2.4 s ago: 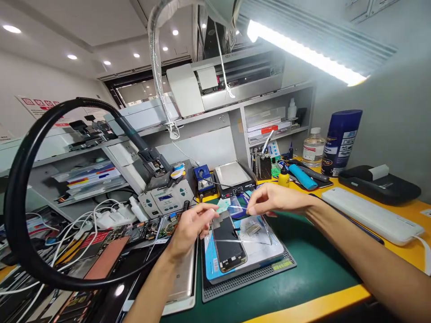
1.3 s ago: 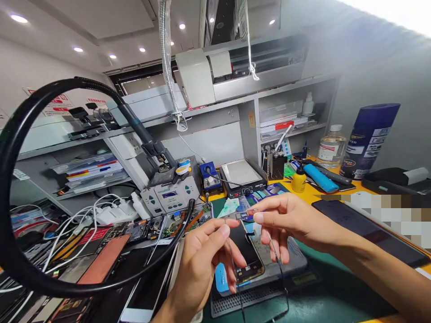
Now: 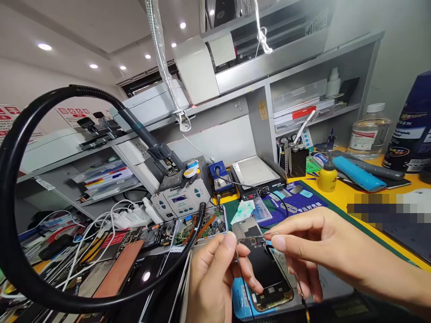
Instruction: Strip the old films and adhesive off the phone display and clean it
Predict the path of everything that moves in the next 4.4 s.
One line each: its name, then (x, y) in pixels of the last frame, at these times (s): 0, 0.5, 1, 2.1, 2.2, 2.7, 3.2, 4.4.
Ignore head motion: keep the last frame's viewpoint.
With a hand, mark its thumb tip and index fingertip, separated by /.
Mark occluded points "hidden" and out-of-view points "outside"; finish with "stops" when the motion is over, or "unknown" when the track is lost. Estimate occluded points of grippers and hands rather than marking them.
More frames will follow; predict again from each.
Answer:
thin black display bezel frame: (271, 284) (275, 286) (281, 285) (282, 285) (281, 285) (276, 281) (278, 284) (279, 285)
left hand: (232, 230)/(249, 254) (241, 235)/(249, 259) (245, 238)/(252, 258) (251, 238)/(253, 254) (251, 238)/(254, 254) (234, 235)/(254, 255) (242, 239)/(255, 260) (245, 240)/(254, 256)
right hand: (273, 250)/(282, 271) (273, 248)/(287, 274) (272, 240)/(278, 266) (271, 237)/(281, 264) (271, 236)/(280, 263) (273, 239)/(270, 251) (272, 245)/(292, 266) (268, 241)/(281, 267)

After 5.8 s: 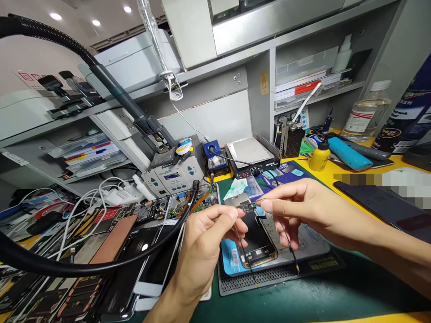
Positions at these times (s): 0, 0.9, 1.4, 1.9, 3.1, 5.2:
phone display panel: (253, 233) (253, 233) (253, 233) (253, 233) (246, 228) (256, 226)
thin black display bezel frame: (264, 244) (250, 231) (251, 227) (248, 218) (250, 197) (290, 229)
left hand: (238, 208)/(247, 218) (228, 194)/(231, 199) (240, 206)/(242, 210) (240, 205)/(238, 210) (238, 211)/(228, 209) unknown
right hand: (261, 207)/(256, 215) (256, 220)/(254, 220) (256, 207)/(256, 210) (257, 205)/(262, 215) (264, 185)/(268, 191) (268, 194)/(276, 213)

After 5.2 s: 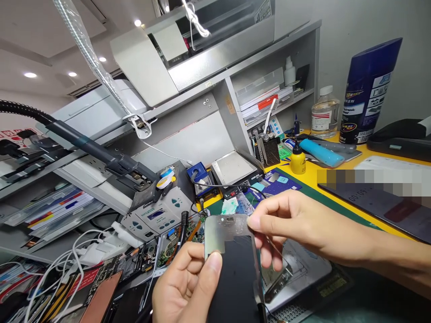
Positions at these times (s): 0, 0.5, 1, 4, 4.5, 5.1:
phone display panel: (234, 278) (231, 278) (229, 277) hidden hidden (227, 291)
thin black display bezel frame: (275, 267) (273, 269) (271, 277) hidden hidden (267, 288)
right hand: (245, 228)/(260, 246) (249, 250)/(256, 247) (250, 270)/(253, 256) unknown

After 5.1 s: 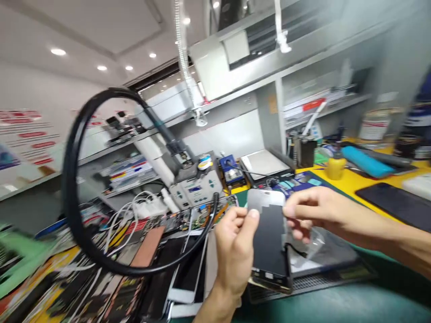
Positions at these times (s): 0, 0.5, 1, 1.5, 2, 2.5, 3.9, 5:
phone display panel: (269, 240) (267, 234) (242, 220) (269, 231) (270, 226) (267, 236) (290, 247) (288, 236)
thin black display bezel frame: (301, 247) (306, 233) (291, 201) (292, 204) (291, 196) (289, 190) (317, 230) (325, 230)
left hand: (256, 208)/(256, 220) (255, 207)/(252, 216) (234, 198)/(232, 208) (258, 209)/(254, 216) (250, 205)/(251, 217) (245, 210)/(246, 225) (262, 213)/(265, 236) (265, 209)/(264, 225)
right hand: (285, 212)/(295, 224) (291, 209)/(289, 216) (299, 189)/(278, 172) (295, 187)/(284, 181) (298, 178)/(287, 165) (303, 178)/(291, 178) (291, 212)/(296, 219) (289, 208)/(289, 211)

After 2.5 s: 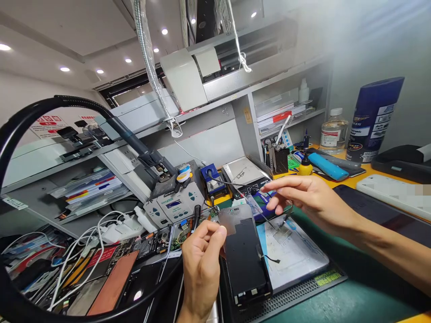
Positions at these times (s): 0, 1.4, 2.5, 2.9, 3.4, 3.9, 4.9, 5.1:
phone display panel: (244, 254) (265, 265) (263, 252) (264, 239) (262, 229) (262, 236) (252, 221) (254, 224)
thin black display bezel frame: (263, 202) (289, 242) (295, 242) (298, 238) (295, 232) (292, 235) (273, 232) (275, 235)
left hand: (222, 227)/(224, 242) (237, 230)/(241, 254) (240, 225)/(241, 242) (257, 240)/(257, 248) (273, 258)/(253, 216) (254, 239)/(260, 218) (272, 251)/(243, 215) (270, 249)/(232, 217)
right hand: (274, 190)/(264, 189) (265, 225)/(270, 231) (262, 222)/(264, 223) (266, 211)/(268, 214) (264, 202)/(266, 208) (263, 208)/(265, 212) (265, 220)/(249, 199) (273, 267)/(242, 219)

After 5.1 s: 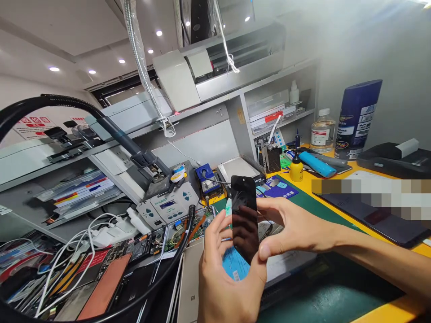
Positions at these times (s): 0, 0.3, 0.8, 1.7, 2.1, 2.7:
phone display panel: (244, 220) (242, 223) (244, 224) (233, 223) (233, 207) (234, 222)
thin black display bezel frame: (264, 230) hidden hidden (269, 237) (268, 223) (278, 235)
left hand: (260, 243)/(224, 214) (249, 245)/(219, 216) (252, 244)/(216, 212) (242, 241)/(213, 214) (227, 225)/(220, 214) (227, 224)/(247, 224)
right hand: (261, 260)/(233, 216) (258, 250)/(246, 238) (257, 245)/(249, 244) (251, 212)/(256, 227) (252, 197)/(249, 208) (253, 212)/(256, 227)

